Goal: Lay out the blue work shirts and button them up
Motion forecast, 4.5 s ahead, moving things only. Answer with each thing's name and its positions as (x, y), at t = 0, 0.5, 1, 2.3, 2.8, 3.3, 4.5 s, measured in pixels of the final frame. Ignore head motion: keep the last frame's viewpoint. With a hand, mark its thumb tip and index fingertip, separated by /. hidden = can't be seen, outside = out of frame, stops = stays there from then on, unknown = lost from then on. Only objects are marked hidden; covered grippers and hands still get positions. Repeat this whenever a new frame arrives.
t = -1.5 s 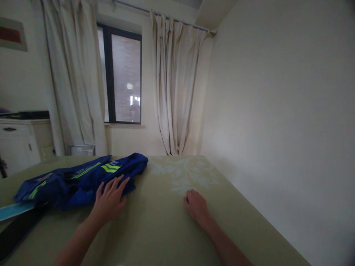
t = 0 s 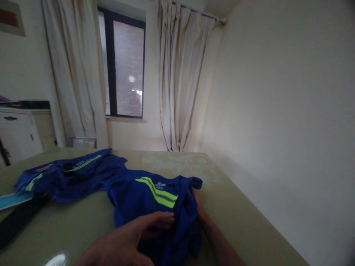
blue work shirt with neon stripes: (158, 211) (163, 225) (173, 190) (168, 190) (165, 195) (163, 183) (174, 202)
left hand: (157, 248)/(167, 208) (169, 199)/(176, 184) (131, 145)/(132, 136) (143, 197)/(144, 198) (155, 233)/(158, 216) (160, 184)/(159, 182) (159, 252)/(168, 222)

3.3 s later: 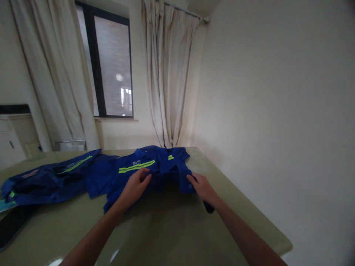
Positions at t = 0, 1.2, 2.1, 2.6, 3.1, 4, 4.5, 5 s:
blue work shirt with neon stripes: (155, 174) (167, 190) (166, 190) (160, 185) (157, 185) stops
left hand: (152, 175)/(152, 173) (154, 230)/(162, 206) (111, 170)/(107, 174) (114, 155)/(111, 157) (155, 201)/(153, 186) (162, 224)/(162, 212) (157, 224)/(158, 226) (154, 206)/(154, 211)
right hand: (187, 175)/(188, 183) (199, 209)/(197, 195) (200, 163)/(198, 162) (165, 198)/(166, 183) (154, 171)/(156, 167) (167, 193)/(168, 191) (159, 206)/(156, 196) (160, 199)/(160, 200)

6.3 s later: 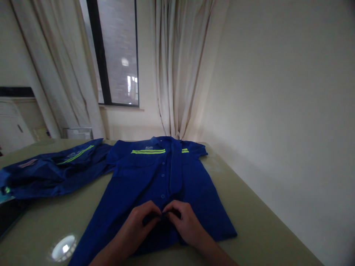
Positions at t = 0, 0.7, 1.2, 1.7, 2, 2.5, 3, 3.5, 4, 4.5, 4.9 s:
left hand: (158, 217)/(161, 218) (158, 213)/(156, 217) (159, 214)/(161, 214) (160, 212)/(162, 214) (163, 219)/(162, 216) (160, 216)/(161, 218) (156, 213)/(158, 217) (157, 217)/(161, 219) (159, 211)/(160, 215) (159, 223)/(162, 223) (164, 233)/(170, 233)
right hand: (168, 214)/(162, 214) (168, 213)/(163, 213) (164, 211)/(163, 212) (164, 211)/(165, 211) (165, 213)/(165, 214) (168, 214)/(165, 213) (165, 214)/(164, 205) (168, 210)/(162, 210) (168, 212)/(167, 213) (168, 211)/(167, 201) (166, 213)/(169, 218)

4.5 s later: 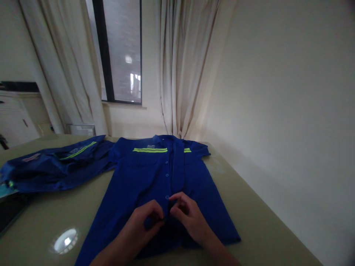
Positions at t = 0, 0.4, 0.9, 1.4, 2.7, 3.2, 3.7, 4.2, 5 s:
left hand: (160, 222)/(163, 223) (165, 232)/(171, 233) (174, 235)/(177, 233) (173, 198)/(173, 204) (168, 199)/(171, 194) (173, 196)/(174, 192) (167, 201)/(170, 201) (167, 200)/(173, 202) (167, 199)/(169, 201)
right hand: (169, 211)/(169, 200) (168, 212)/(170, 217) (178, 197)/(171, 189) (183, 198)/(179, 189) (178, 200)/(175, 197) (176, 195)/(178, 199) (179, 196)/(177, 197) (176, 199)/(174, 200) (175, 195)/(171, 196)

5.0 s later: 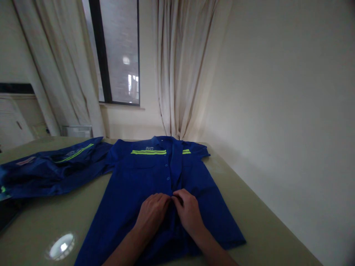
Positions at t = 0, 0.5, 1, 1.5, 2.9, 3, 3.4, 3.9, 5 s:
blue work shirt with neon stripes: (168, 191) (168, 191) (169, 191) (168, 192) (167, 195) (168, 196) (167, 196) (166, 198) (167, 200)
left hand: (166, 200)/(169, 203) (167, 200)/(170, 200) (167, 197)/(172, 196) (168, 200)/(172, 196) (169, 201)/(169, 203) (172, 197)/(170, 201) (172, 196)/(171, 200) (167, 195)/(165, 205) (165, 192)/(167, 192)
right hand: (175, 197)/(170, 197) (174, 199)/(169, 199) (171, 198)/(171, 201) (172, 196)/(173, 199) (178, 265)/(178, 227) outside/(177, 245) (170, 254)/(172, 254) (181, 259)/(174, 252) (178, 184)/(178, 178)

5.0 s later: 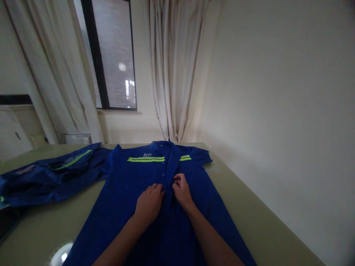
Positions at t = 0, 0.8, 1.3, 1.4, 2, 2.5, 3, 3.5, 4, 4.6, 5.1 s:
left hand: (162, 194)/(164, 193) (169, 190)/(166, 187) (171, 187)/(168, 183) (170, 187)/(168, 183) (165, 189)/(168, 185) (167, 187)/(166, 185) (167, 188)/(166, 181) (168, 184)/(165, 183) (167, 183)/(166, 182) (168, 182)/(170, 183) (164, 192)/(166, 192)
right hand: (174, 185)/(174, 179) (172, 179)/(172, 177) (172, 180)/(172, 178) (171, 180)/(172, 178) (176, 187)/(169, 188) (179, 185)/(170, 186) (178, 184)/(169, 186) (178, 188)/(167, 186) (177, 189)/(166, 183) (170, 185)/(171, 188) (169, 189)/(169, 191)

